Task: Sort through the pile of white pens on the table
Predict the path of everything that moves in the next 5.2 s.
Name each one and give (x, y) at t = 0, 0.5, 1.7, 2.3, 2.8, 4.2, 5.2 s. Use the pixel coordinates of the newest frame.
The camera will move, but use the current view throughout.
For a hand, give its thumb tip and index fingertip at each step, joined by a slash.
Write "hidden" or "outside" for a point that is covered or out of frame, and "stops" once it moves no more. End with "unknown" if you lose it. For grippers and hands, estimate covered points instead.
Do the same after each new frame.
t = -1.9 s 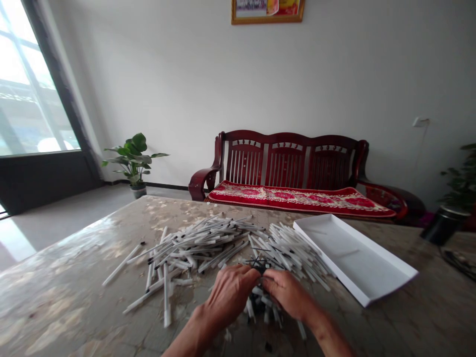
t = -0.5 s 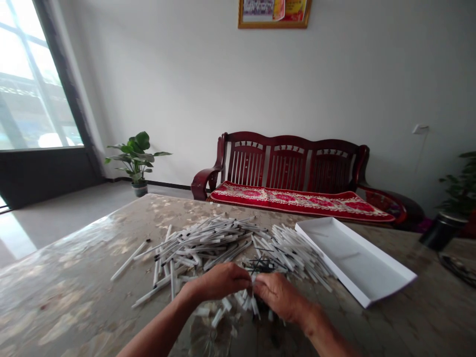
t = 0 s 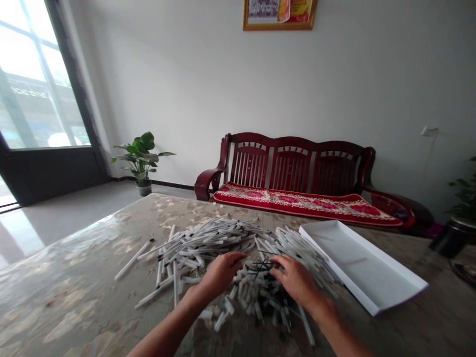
thin black pen refill: hidden hidden (278, 256) (270, 261) stops
left hand: (240, 266)/(247, 258) (252, 263)/(255, 247) (233, 260)/(232, 262) (249, 262)/(253, 262) (251, 263)/(254, 262) (250, 260)/(252, 262) (249, 258)/(250, 261)
right hand: (273, 268)/(268, 261) (290, 255)/(286, 255) (296, 260)/(290, 255) (291, 255)/(287, 272) (285, 260)/(288, 274) (284, 258)/(281, 268) (284, 258)/(279, 263)

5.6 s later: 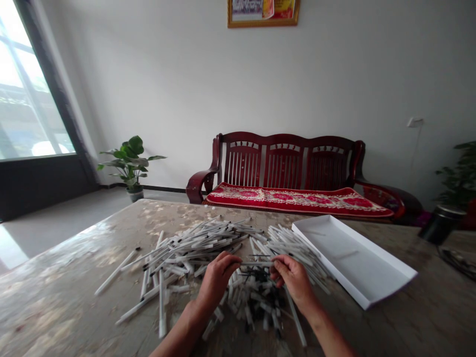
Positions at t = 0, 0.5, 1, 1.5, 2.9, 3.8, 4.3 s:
left hand: (239, 262)/(241, 265) (236, 259)/(238, 261) (242, 267)/(246, 266) (239, 265)/(241, 265) (227, 249)/(227, 248) (236, 254)/(236, 253) (250, 279)/(250, 259)
right hand: (272, 259)/(270, 264) (272, 263)/(270, 262) (270, 261)/(274, 279) (283, 254)/(279, 261) (298, 249)/(292, 245) (289, 292)/(284, 295) (281, 275)/(274, 268)

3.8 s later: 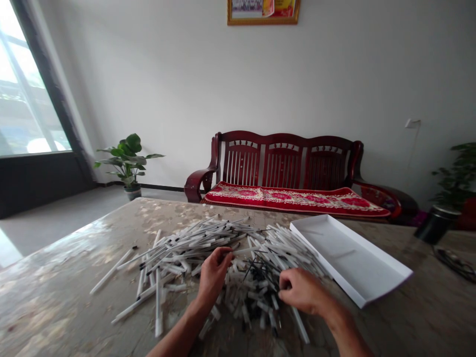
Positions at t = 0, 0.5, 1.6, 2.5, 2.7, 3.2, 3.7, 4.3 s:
left hand: (234, 253)/(234, 252) (247, 278)/(248, 258) (220, 260)/(221, 258) (245, 264)/(246, 262) (244, 262)/(244, 265) (242, 260)/(244, 263) (243, 261)/(245, 266) (242, 263)/(243, 274)
right hand: (287, 291)/(282, 294) (278, 274)/(272, 267) (282, 259)/(279, 244) (264, 254)/(266, 268) (264, 257)/(261, 259) (266, 257)/(262, 259) (266, 255)/(262, 264) (269, 260)/(265, 262)

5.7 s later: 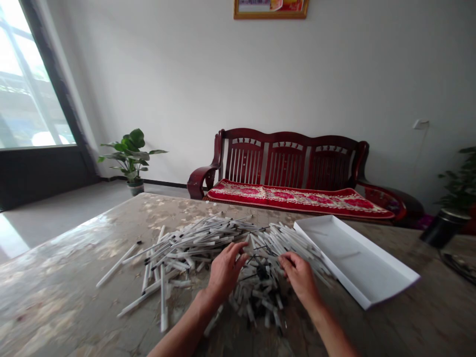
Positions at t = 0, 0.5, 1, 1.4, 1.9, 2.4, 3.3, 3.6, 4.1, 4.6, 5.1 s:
left hand: (246, 254)/(249, 247) (233, 240)/(247, 234) (225, 261)/(228, 257) (228, 250)/(231, 248) (248, 264)/(249, 267) (246, 264)/(250, 267) (246, 264)/(249, 266) (245, 264)/(249, 265) (246, 265)/(249, 266) (240, 260)/(243, 267) (247, 265)/(250, 266)
right hand: (278, 257)/(276, 263) (296, 250)/(295, 239) (277, 266)/(273, 264) (280, 255)/(278, 249) (278, 252)/(278, 271) (273, 258)/(274, 269) (275, 257)/(272, 267) (276, 256)/(272, 263) (274, 258)/(273, 271) (283, 255)/(280, 253) (277, 257)/(273, 266)

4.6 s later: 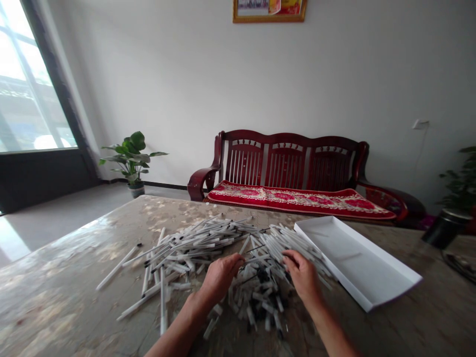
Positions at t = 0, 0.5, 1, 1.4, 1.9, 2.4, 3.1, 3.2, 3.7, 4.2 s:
white pen: hidden hidden hidden hidden (258, 257) (249, 263) (212, 239) (221, 238) hidden hidden
left hand: (240, 261)/(243, 268) (247, 267)/(251, 268) (247, 269)/(248, 273) (243, 263)/(243, 275) (246, 261)/(246, 254) (239, 254)/(238, 257) (205, 235)/(206, 241) (211, 236)/(211, 242) (245, 253)/(242, 257) (215, 247)/(218, 240)
right hand: (284, 257)/(281, 255) (278, 259)/(273, 268) (277, 258)/(278, 273) (291, 251)/(289, 257) (278, 256)/(276, 259) (262, 271)/(259, 269) (283, 265)/(279, 268) (280, 266)/(276, 264) (277, 261)/(272, 260) (298, 250)/(297, 247)

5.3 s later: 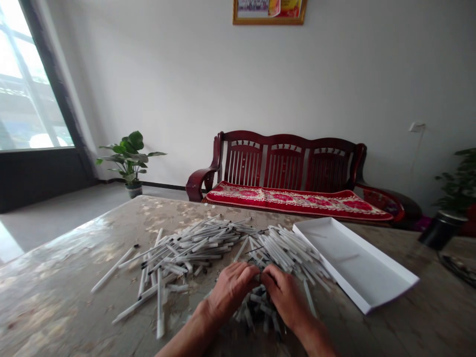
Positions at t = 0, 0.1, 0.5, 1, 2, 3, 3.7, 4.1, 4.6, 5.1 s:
white pen barrel: hidden hidden hidden hidden (245, 261) (245, 259) (245, 258) (245, 257) (237, 255) (228, 250)
left hand: (262, 283)/(260, 278) (262, 283)/(259, 278) (263, 280)/(255, 280) (240, 258)/(243, 256) (244, 256)/(238, 255) (242, 255)/(236, 256) (242, 255)/(236, 256) (242, 255)/(235, 257) (235, 250)/(229, 255) (226, 245)/(221, 251)
right hand: (259, 273)/(263, 289) (261, 271)/(264, 289) (263, 268)/(265, 288) (270, 266)/(268, 266) (268, 263)/(266, 284) (269, 263)/(265, 273) (268, 263)/(264, 269) (268, 262)/(264, 269) (263, 271)/(262, 270) (280, 261)/(278, 264)

